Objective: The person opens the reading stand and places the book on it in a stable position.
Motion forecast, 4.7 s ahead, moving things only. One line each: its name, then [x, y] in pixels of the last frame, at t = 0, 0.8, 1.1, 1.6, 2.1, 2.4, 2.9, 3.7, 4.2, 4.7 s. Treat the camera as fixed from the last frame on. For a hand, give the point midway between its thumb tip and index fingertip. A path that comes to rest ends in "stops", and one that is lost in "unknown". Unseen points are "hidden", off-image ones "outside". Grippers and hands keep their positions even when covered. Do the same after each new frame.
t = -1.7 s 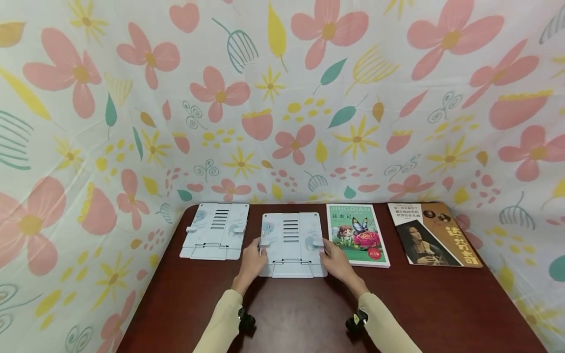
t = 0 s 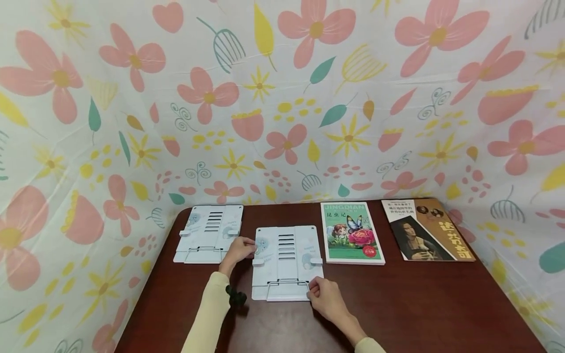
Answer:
left hand: [265, 246] [265, 245] [265, 246] [265, 246] [266, 246] [264, 243] [265, 239] [262, 234] [257, 238] [255, 248]
right hand: [318, 292] [316, 293] [315, 294] [316, 296] [316, 296] [322, 279] [329, 245] [328, 237] [330, 231] [333, 236]

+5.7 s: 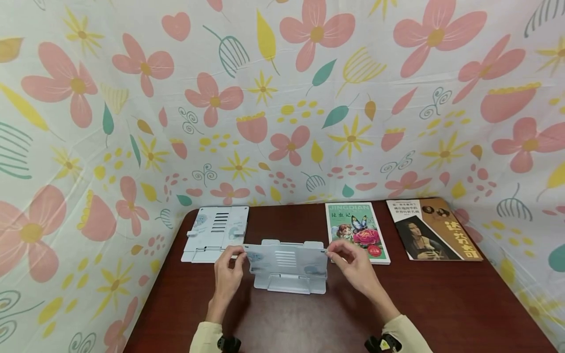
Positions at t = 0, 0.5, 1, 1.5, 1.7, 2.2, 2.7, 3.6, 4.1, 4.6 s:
white folding reading stand: [288, 267] [286, 267] [283, 263] [274, 265] [274, 265] [277, 262] [279, 260] [278, 260] [284, 260] [291, 261]
left hand: [255, 253] [255, 247] [260, 233] [266, 216] [273, 215] [279, 212] [282, 211] [282, 210] [295, 210] [308, 212]
right hand: [338, 253] [334, 258] [320, 270] [289, 280] [285, 277] [313, 268] [320, 273] stops

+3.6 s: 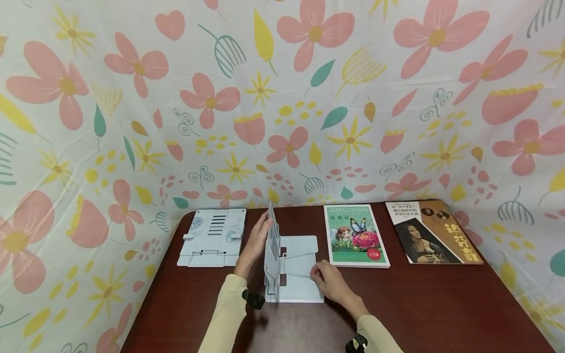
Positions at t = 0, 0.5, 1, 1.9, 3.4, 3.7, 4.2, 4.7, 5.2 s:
white folding reading stand: [276, 264] [282, 264] [289, 265] [290, 263] [288, 259] [287, 258] [284, 257] [286, 253] [286, 248]
left hand: [280, 213] [294, 213] [306, 214] [309, 215] [291, 218] [290, 218] [280, 218] [272, 219] [267, 225]
right hand: [321, 276] [321, 276] [321, 276] [322, 275] [306, 283] [306, 283] [311, 278] [323, 263] [329, 248]

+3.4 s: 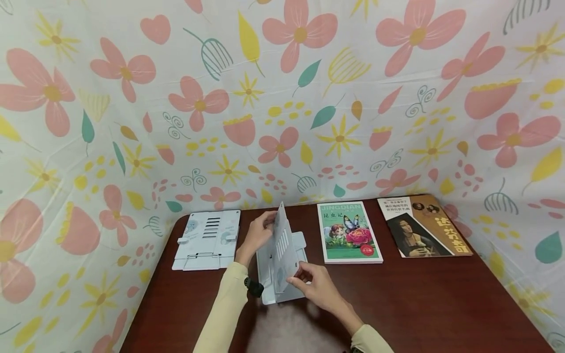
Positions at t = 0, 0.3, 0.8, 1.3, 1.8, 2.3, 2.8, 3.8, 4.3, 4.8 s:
white folding reading stand: [282, 258] [282, 258] [279, 257] [280, 253] [280, 248] [280, 245] stops
green butterfly cover book: [349, 231] [349, 231] [349, 231] [349, 231] [349, 231] [349, 231] [349, 231] [348, 232] [356, 235] [365, 234]
left hand: [284, 218] [283, 217] [274, 218] [266, 219] [261, 225] [256, 229] [258, 229] [349, 251] [351, 237] [345, 240]
right hand: [300, 281] [300, 281] [305, 275] [316, 260] [322, 246] [322, 232] [325, 220] [377, 242] [388, 246] [399, 241]

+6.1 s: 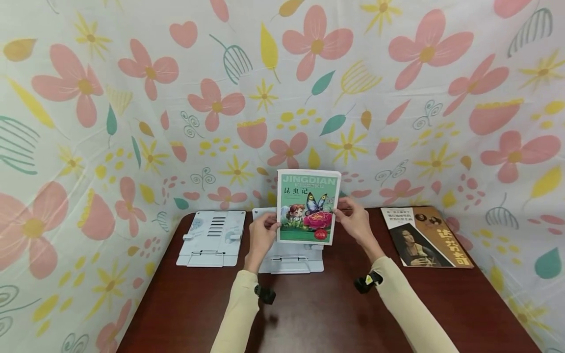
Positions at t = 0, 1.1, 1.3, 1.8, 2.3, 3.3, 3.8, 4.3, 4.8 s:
white folding reading stand: [288, 245] [288, 245] [288, 245] [288, 245] [288, 245] [295, 237] [313, 232] [330, 226] [341, 221]
green butterfly cover book: [308, 207] [290, 218] [291, 222] [291, 228] [289, 227] [296, 225] [315, 219] [333, 214] [345, 210]
left hand: [289, 219] [275, 232] [275, 236] [276, 240] [272, 239] [274, 254] [290, 247] [306, 242] [318, 240]
right hand: [344, 206] [326, 216] [326, 220] [326, 226] [325, 228] [334, 255] [351, 250] [366, 245] [373, 243]

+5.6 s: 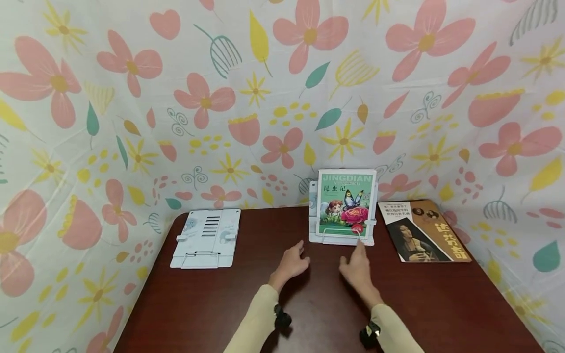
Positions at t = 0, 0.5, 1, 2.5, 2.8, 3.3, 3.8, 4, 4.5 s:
white folding reading stand: [207, 238] [207, 238] [209, 238] [260, 250] [272, 253] stops
left hand: [312, 247] [235, 248] [188, 254] [237, 267] [248, 269] [249, 265] [255, 240] stops
right hand: [359, 248] [288, 247] [256, 248] [304, 260] [316, 263] [321, 267] [305, 274] [306, 275] [307, 280]

